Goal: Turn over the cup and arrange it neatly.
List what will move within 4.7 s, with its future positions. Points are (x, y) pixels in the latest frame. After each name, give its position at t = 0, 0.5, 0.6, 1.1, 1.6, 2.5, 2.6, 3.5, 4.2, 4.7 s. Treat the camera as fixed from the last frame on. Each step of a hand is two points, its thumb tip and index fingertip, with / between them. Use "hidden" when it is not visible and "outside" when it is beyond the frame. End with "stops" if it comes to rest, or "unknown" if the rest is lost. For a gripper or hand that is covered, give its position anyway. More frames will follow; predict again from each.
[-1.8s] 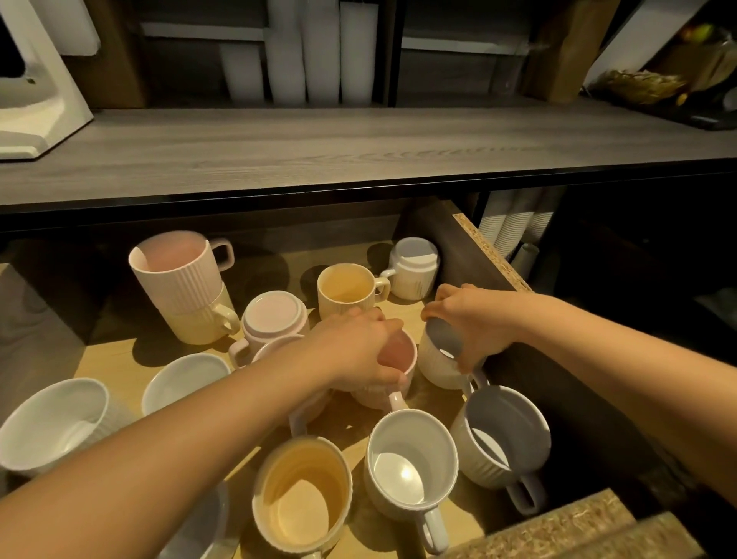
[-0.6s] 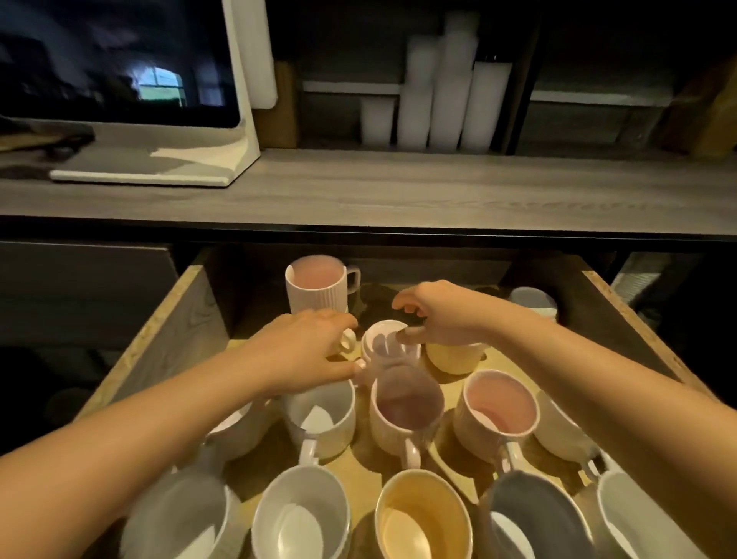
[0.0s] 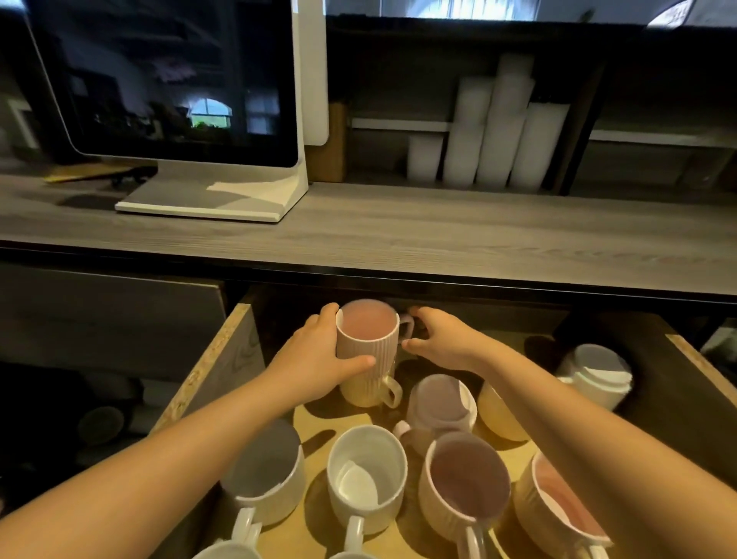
pink ribbed mug: (367, 331) (381, 335) (382, 336) (346, 337) (301, 362) (297, 384) (299, 384) (285, 371) stops
yellow ribbed mug: (368, 386) (368, 386) (368, 386) (368, 386) (368, 386) (365, 382) (366, 381) (368, 387) (389, 417) (389, 417)
pink ribbed mug: (441, 408) (441, 408) (441, 408) (441, 408) (441, 408) (441, 408) (441, 408) (436, 411) (471, 375) (480, 377)
left hand: (377, 355)/(347, 298) (404, 354)/(368, 297) (404, 355)/(369, 296) (358, 379)/(350, 288) (294, 385)/(318, 311) (300, 374)/(322, 333) (310, 379)/(324, 334) (372, 395)/(374, 351) (447, 373)/(433, 311) (475, 409)/(461, 337)
right hand: (401, 339)/(403, 305) (405, 367)/(397, 365) (410, 365)/(400, 362) (371, 328)/(366, 308) (319, 338)/(327, 337) (358, 383)/(351, 340) (359, 392)/(352, 340) (410, 407)/(420, 376) (458, 407)/(468, 323) (493, 425)/(493, 336)

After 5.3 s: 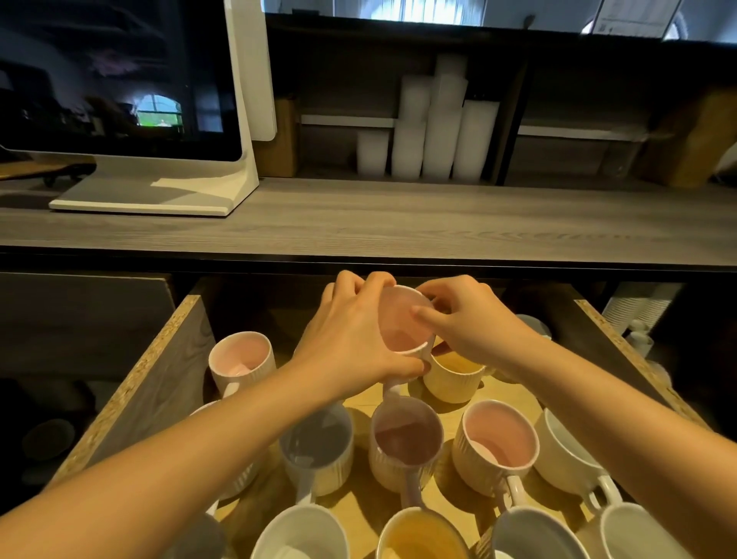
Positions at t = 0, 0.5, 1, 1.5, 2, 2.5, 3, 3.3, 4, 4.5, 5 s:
yellow ribbed mug: (329, 372) (330, 365) (331, 364) (337, 371) (323, 354) stops
pink ribbed mug: (403, 326) (398, 340) (387, 358) (397, 362) (405, 366) (404, 365) (406, 367) (395, 352) stops
yellow ribbed mug: (454, 371) (454, 371) (454, 371) (448, 369) (454, 366) (463, 366) (464, 368) (470, 366) (476, 373) stops
white ribbed mug: (532, 330) (532, 330) (532, 330) (532, 330) (532, 330) (532, 330) (532, 330) (518, 349) (541, 340) (522, 314) (505, 320)
left hand: (432, 358)/(401, 273) (353, 357)/(348, 311) (344, 367)/(341, 320) (363, 361)/(354, 317) (419, 371)/(417, 320) (422, 370)/(417, 322) (435, 363)/(428, 318) (471, 369)/(464, 327) (482, 355)/(473, 315) (502, 316)/(502, 305) (519, 338)/(491, 264)
right hand: (406, 301)/(400, 290) (416, 316)/(407, 306) (395, 332)/(392, 323) (426, 333)/(416, 319) (456, 383)/(426, 334) (429, 356)/(466, 339) (485, 333)/(494, 332) (516, 353)/(504, 322) (540, 354)/(534, 293) (520, 363)/(538, 276) (514, 289)/(507, 286)

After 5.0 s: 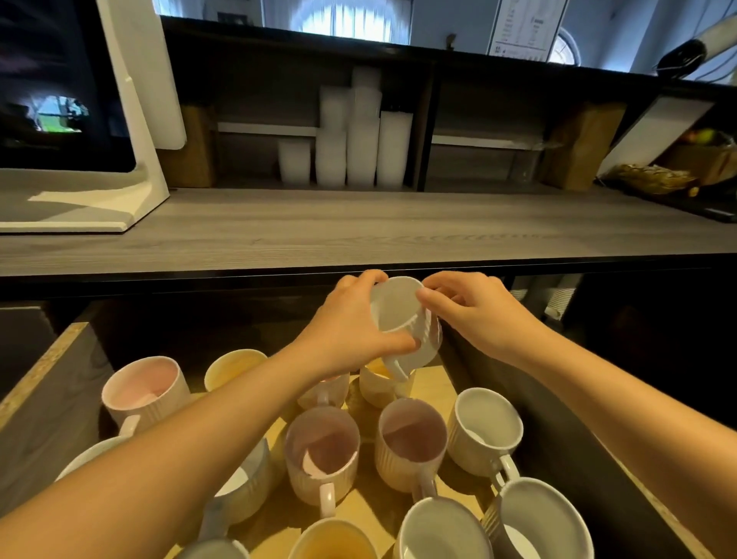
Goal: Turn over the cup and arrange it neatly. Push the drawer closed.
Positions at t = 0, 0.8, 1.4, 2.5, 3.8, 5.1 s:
yellow ribbed mug: (386, 382) (390, 371) (394, 370) (395, 369) (377, 394) (377, 394)
white ribbed mug: (404, 322) (451, 324) (445, 350) (442, 361) (444, 367) (444, 367)
wooden drawer: (319, 455) (319, 455) (319, 455) (319, 455) (319, 455) (327, 528)
left hand: (420, 337)/(395, 269) (407, 353)/(390, 306) (404, 373)/(395, 326) (405, 374)/(396, 328) (326, 458)/(321, 417) outside
right hand: (412, 292)/(410, 288) (465, 299)/(454, 292) (451, 324)/(439, 312) (438, 373)/(419, 327) (361, 454)/(344, 413) outside

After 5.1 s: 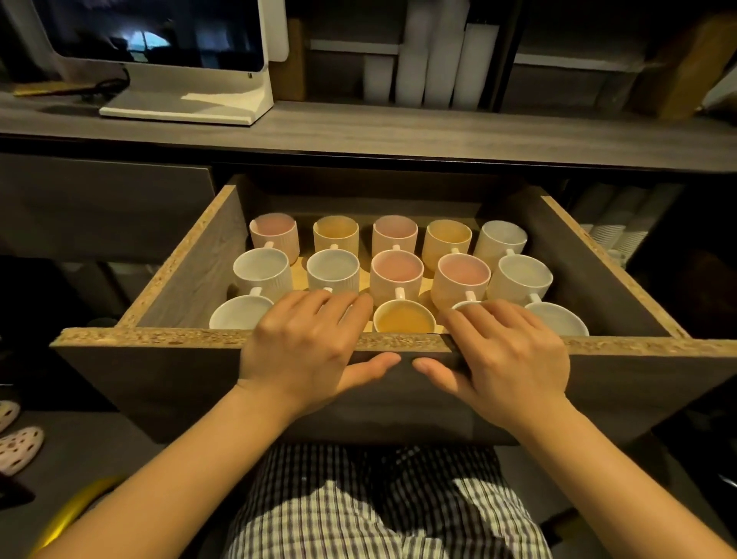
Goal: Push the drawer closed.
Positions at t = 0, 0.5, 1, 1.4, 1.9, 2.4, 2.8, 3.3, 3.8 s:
wooden drawer: (397, 334) (398, 310) (398, 281) (395, 281) (393, 256) (393, 229) (390, 221) (388, 213) (394, 198)
left hand: (396, 345)/(353, 306) (394, 298)/(357, 267) (391, 258)/(359, 234) (375, 266)/(354, 222) (373, 226)/(358, 188) (373, 190)/(359, 147) (374, 185)/(362, 143) (374, 180)/(366, 142) (380, 157)/(381, 151)
right hand: (414, 347)/(450, 323) (408, 300)/(443, 283) (407, 262)/(437, 251) (419, 272)/(450, 236) (411, 231)/(432, 197) (403, 190)/(425, 152) (401, 189)/(418, 158) (405, 193)/(418, 161) (419, 173)/(415, 154)

